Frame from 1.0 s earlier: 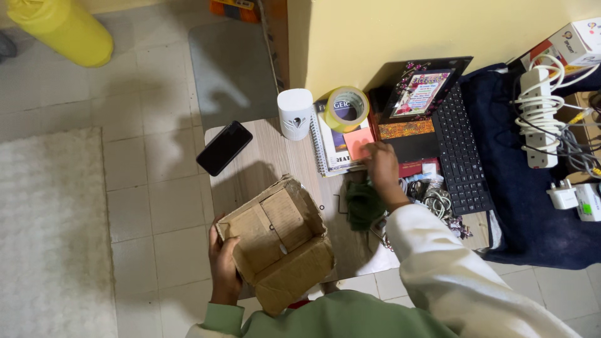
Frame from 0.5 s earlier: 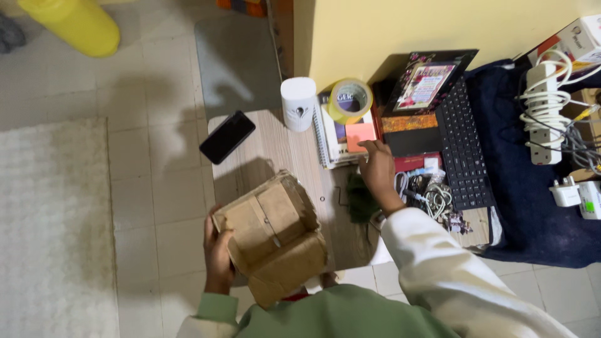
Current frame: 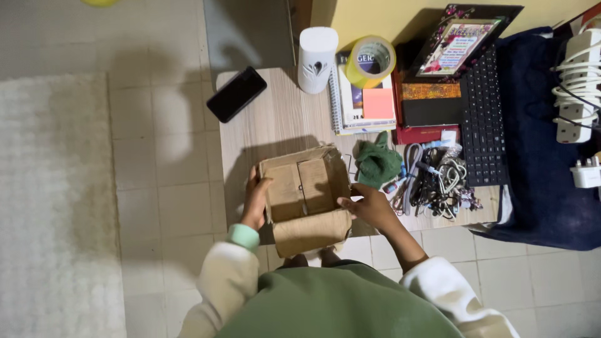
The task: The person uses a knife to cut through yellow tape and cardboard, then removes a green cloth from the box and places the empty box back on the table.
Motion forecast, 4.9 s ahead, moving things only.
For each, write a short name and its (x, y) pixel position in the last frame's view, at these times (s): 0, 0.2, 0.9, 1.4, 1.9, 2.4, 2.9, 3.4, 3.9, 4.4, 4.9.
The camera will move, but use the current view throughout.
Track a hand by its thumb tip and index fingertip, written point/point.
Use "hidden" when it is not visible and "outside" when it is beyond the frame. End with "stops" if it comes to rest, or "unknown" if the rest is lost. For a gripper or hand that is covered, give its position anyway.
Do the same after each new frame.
open brown cardboard box: (304, 195) (311, 191) (243, 209) (259, 200) (302, 169) (325, 169) (296, 153) (300, 158) (301, 159) (309, 149) (311, 150)
crumpled clear tape scrap: hidden hidden hidden hidden hidden (233, 154) (233, 154) (233, 154) (233, 154) (224, 151) (219, 172)
left hand: (270, 179)/(264, 161) (278, 176)/(271, 155) (199, 202)/(194, 181) (220, 195)/(212, 166) (270, 161)/(262, 140) (298, 209)/(287, 195) (277, 195)/(253, 182) (279, 185)/(263, 175) (290, 191)/(272, 172) (256, 174)/(239, 161) (240, 183)/(231, 166)
right hand: (341, 201)/(347, 197) (338, 223)/(352, 178) (324, 192)/(315, 178) (351, 183)/(342, 163) (336, 197)/(341, 170) (354, 180)/(362, 159) (334, 141)/(326, 123) (345, 145)/(339, 124) (336, 147)/(333, 124) (295, 182)/(288, 156) (306, 178)/(301, 162)

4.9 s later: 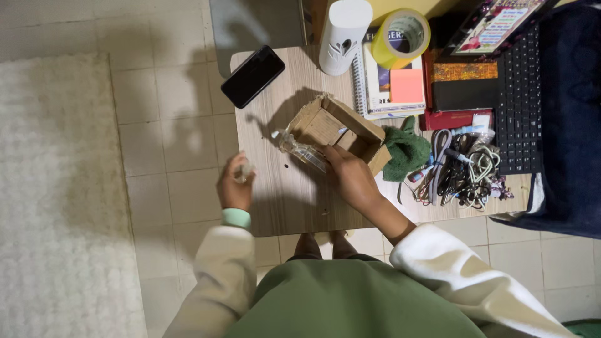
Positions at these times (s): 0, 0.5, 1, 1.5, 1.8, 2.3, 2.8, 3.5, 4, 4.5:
open brown cardboard box: (335, 138) (329, 143) (330, 146) (331, 144) (331, 143) (327, 149) (325, 153) (324, 119) (325, 118) (326, 115)
crumpled clear tape scrap: (244, 171) (270, 189) (273, 189) (268, 198) hidden hidden hidden hidden hidden hidden
left hand: (255, 172)/(245, 153) (272, 188)/(273, 175) (277, 188)/(269, 173) (268, 183)/(271, 181) (257, 175)/(279, 176) (282, 190)/(287, 190) (294, 196)/(299, 196) (306, 169)/(290, 132) (304, 165)/(293, 128) (305, 160)/(275, 119)
right hand: (329, 168)/(324, 151) (317, 191)/(309, 170) (313, 193)/(312, 175) (314, 193)/(314, 177) (309, 207)/(310, 179) (369, 180)/(379, 183) (366, 183)/(363, 187) (364, 143)/(364, 143) (360, 142)/(362, 143) (364, 136)/(377, 125)

